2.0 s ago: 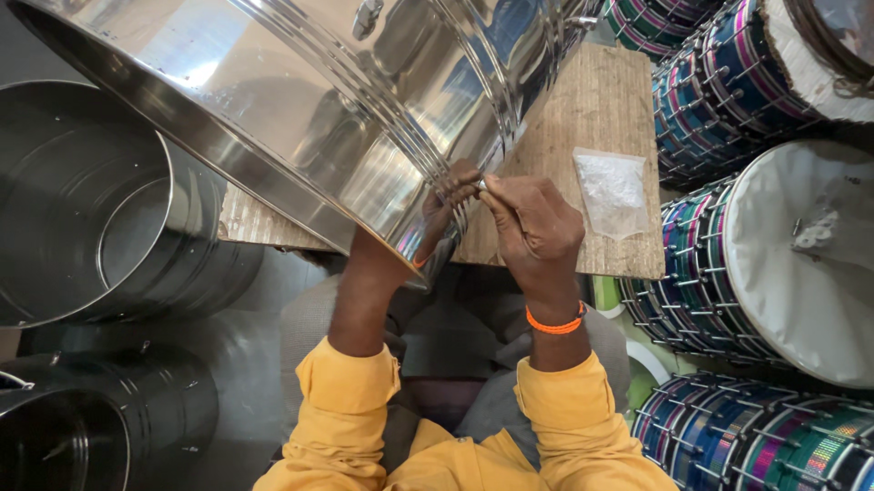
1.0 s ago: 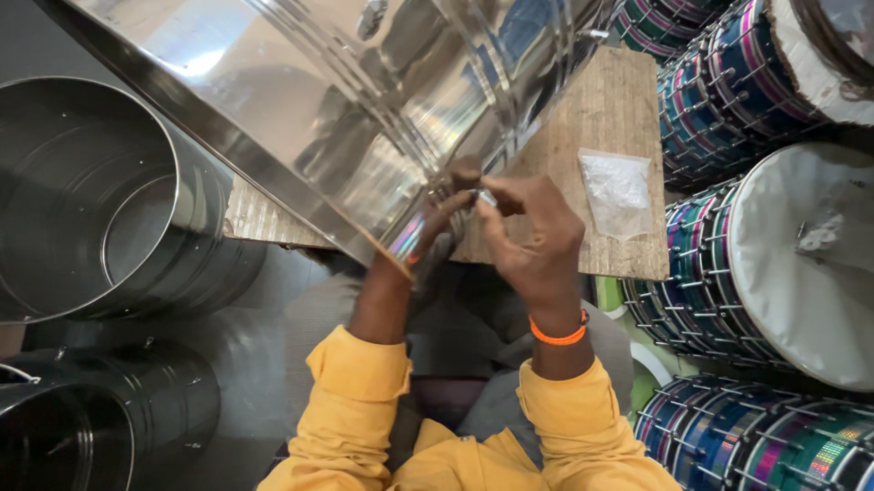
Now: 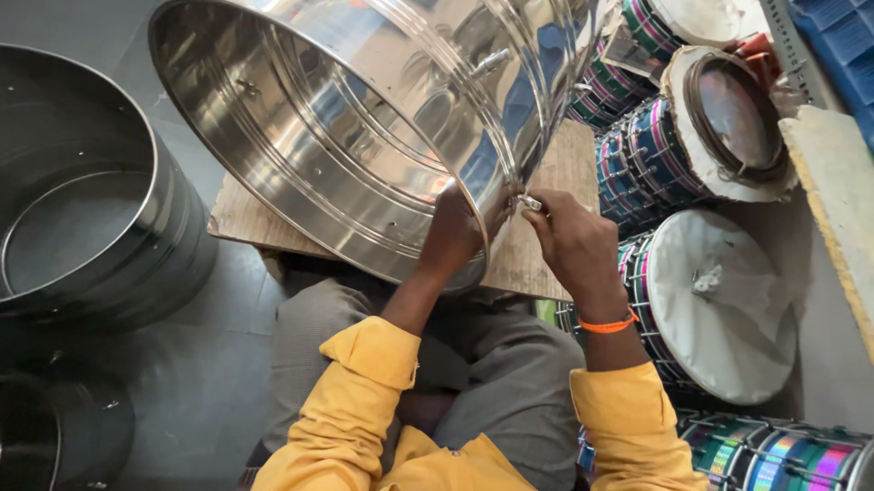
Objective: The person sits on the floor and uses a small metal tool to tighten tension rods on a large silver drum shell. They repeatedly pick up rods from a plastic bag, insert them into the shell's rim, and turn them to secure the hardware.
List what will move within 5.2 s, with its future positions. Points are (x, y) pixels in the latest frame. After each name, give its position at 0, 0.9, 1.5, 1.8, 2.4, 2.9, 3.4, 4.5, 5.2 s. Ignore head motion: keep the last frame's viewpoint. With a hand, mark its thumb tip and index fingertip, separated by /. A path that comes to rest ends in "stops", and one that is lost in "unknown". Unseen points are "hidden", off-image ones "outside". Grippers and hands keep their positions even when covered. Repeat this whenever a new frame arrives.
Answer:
right hand: (522, 213)/(535, 197) (526, 211)/(534, 203) (534, 208)/(544, 210) (530, 196)/(533, 217) (533, 217)/(547, 206) (534, 201)/(539, 215) (532, 204)/(542, 206) (545, 185)/(546, 193) (533, 194)/(535, 209)

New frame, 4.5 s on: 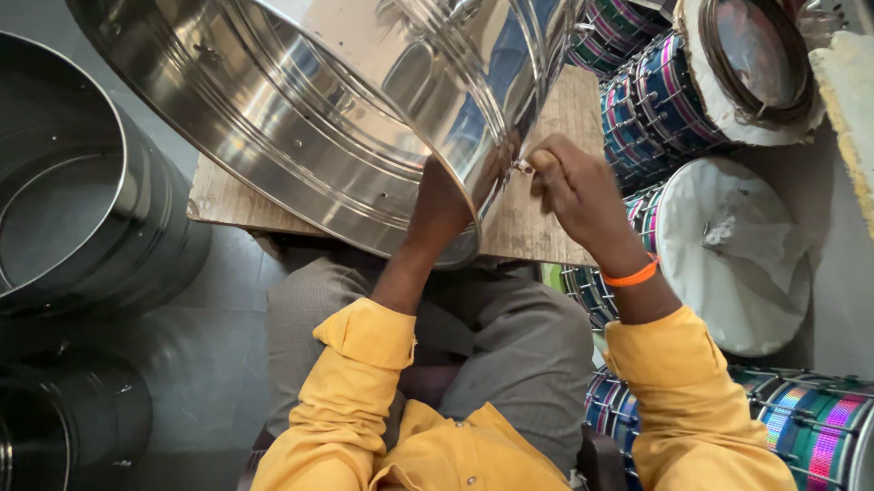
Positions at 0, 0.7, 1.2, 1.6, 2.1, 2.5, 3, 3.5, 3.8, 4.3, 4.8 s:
large silver drum shell: (341, 89) (341, 91) (342, 90) (340, 93) (338, 94) (336, 97) (336, 96) (338, 98) (347, 95) (435, 99) (417, 104)
small chrome drum lug: (523, 166) (517, 165) (517, 168) (517, 171) (516, 170) (512, 169) (516, 172) (516, 169) (517, 166) (541, 163) (518, 151)
left hand: (501, 166)/(509, 144) (502, 171)/(502, 160) (500, 172)/(500, 155) (499, 179)/(506, 152) (501, 181)/(503, 151) (500, 178)/(503, 151) (496, 180)/(505, 156) (504, 174)/(508, 149) (476, 171)/(479, 158) (488, 272)/(465, 227) (474, 248)/(465, 197)
right hand: (531, 156)/(533, 165) (519, 166)/(521, 182) (524, 169)/(525, 193) (509, 185)/(527, 167) (513, 183)/(532, 170) (516, 178)/(526, 176) (514, 180)/(527, 180) (517, 174)/(528, 189) (540, 172)/(521, 179) (570, 195)/(555, 197) (563, 196)/(547, 200)

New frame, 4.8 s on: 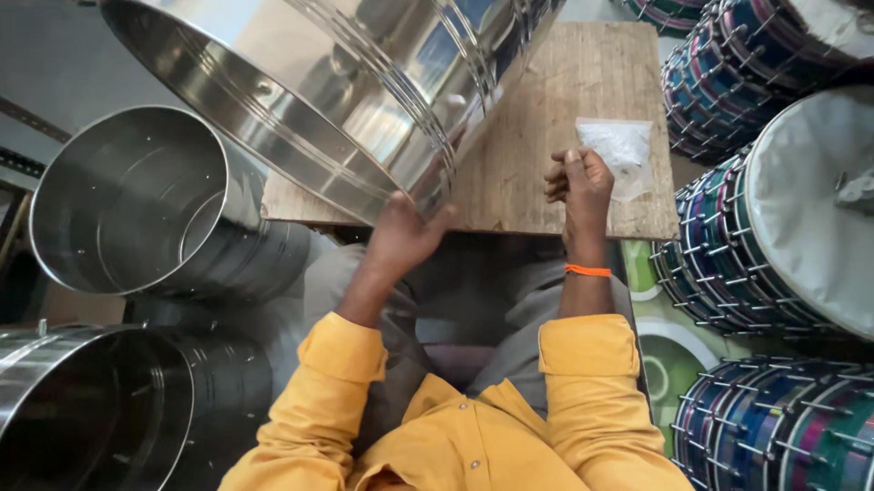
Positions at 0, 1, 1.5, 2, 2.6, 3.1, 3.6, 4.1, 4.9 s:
large silver drum shell: (348, 75) (332, 67) (324, 46) stops
small chrome drum lug: (455, 102) (390, 13) outside stops
small chrome drum lug: hidden hidden hidden hidden (516, 202) (509, 206) (504, 214) stops
left hand: (451, 210)/(438, 160) (433, 224)/(410, 210) (495, 283)/(492, 258) (487, 283)/(481, 266) (509, 211)/(510, 196) (501, 213)/(499, 210) stops
right hand: (572, 148)/(557, 155) (692, 161)/(694, 154) (639, 159)/(637, 155) (623, 176)/(626, 176) (522, 202)/(526, 199) (520, 201)/(518, 190) (513, 205)/(515, 211) (509, 205)/(508, 209) (507, 207)/(506, 208)

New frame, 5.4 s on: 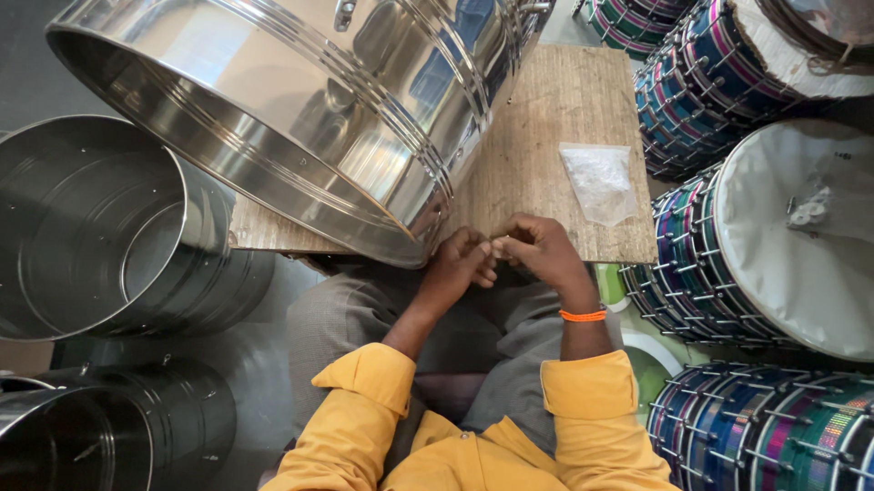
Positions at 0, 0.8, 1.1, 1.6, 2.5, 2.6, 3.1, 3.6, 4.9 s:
large silver drum shell: (307, 100) (307, 100) (307, 100) (307, 100) (317, 87) (320, 85) (303, 92) (302, 91) (307, 101)
small chrome drum lug: (492, 248) (498, 242) (499, 241) (525, 211) (477, 158) (474, 157) (451, 155) stops
left hand: (486, 244)/(488, 248) (484, 242)/(489, 255) (480, 240)/(488, 264) (496, 284)/(489, 293) (371, 170)/(361, 147) (379, 174)/(371, 156) (419, 177)/(409, 161) (451, 167)/(453, 146) (458, 164)/(469, 149)
right hand: (499, 243)/(496, 240) (502, 244)/(496, 234) (501, 246)/(497, 237) (530, 215)/(527, 203) (488, 163)/(494, 149) (485, 162)/(489, 148) (462, 165)/(459, 146) (465, 162)/(463, 141) (467, 161)/(466, 143)

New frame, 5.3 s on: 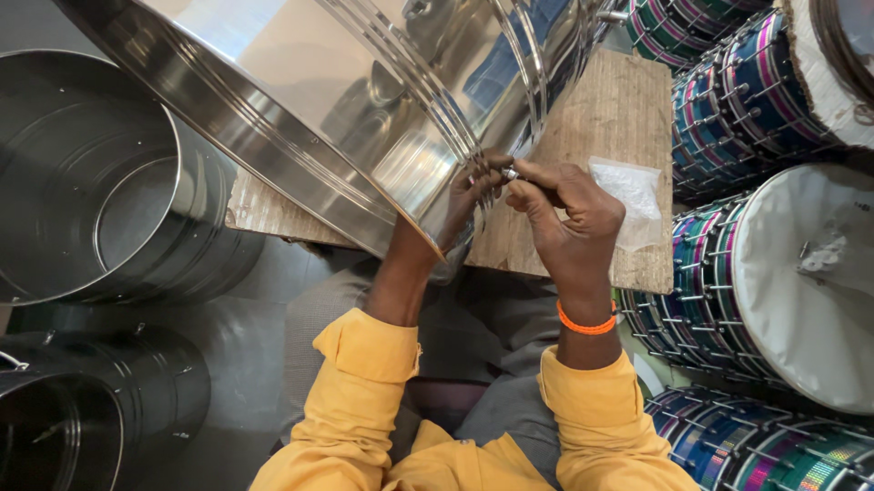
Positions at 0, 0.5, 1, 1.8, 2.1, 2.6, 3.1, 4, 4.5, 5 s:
left hand: (495, 177)/(506, 161) (491, 175)/(499, 177) (487, 170)/(497, 160) (485, 173)/(500, 152) (492, 170)/(501, 169) (472, 170)/(486, 171) (476, 179)/(483, 172) (455, 169)/(467, 167) (488, 164)/(498, 184) (494, 155)/(499, 179)
right hand: (520, 182)/(522, 163) (512, 174)/(526, 184) (525, 167)/(513, 194) (523, 167)/(510, 200) stops

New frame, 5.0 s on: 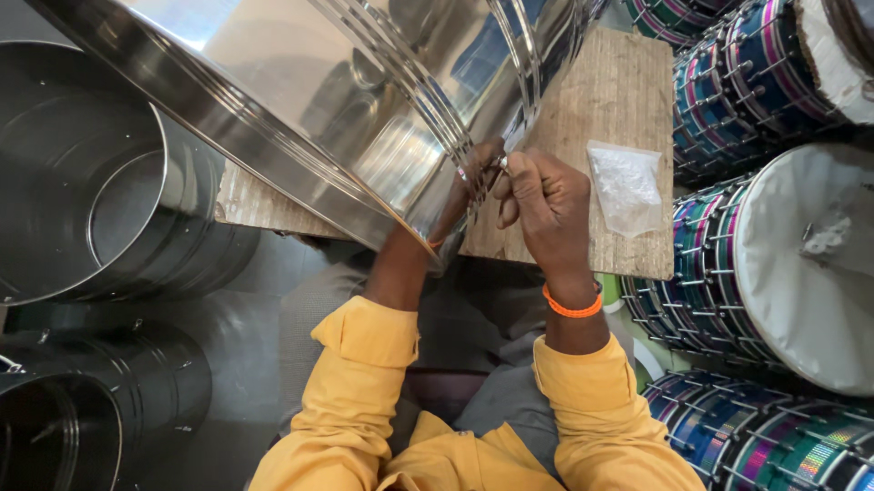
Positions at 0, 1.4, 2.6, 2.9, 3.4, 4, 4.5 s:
left hand: (492, 144)/(497, 169) (490, 172)/(497, 158) (487, 169)/(493, 150) (493, 169)/(501, 152) (483, 178)/(496, 169) (491, 153)/(505, 156) (490, 166)/(496, 168)
right hand: (518, 158)/(503, 193) (505, 174)/(523, 160) (518, 169)/(526, 152) (508, 180)/(521, 156) (510, 168)/(518, 161) (514, 166)/(510, 188) (508, 170)/(523, 176)

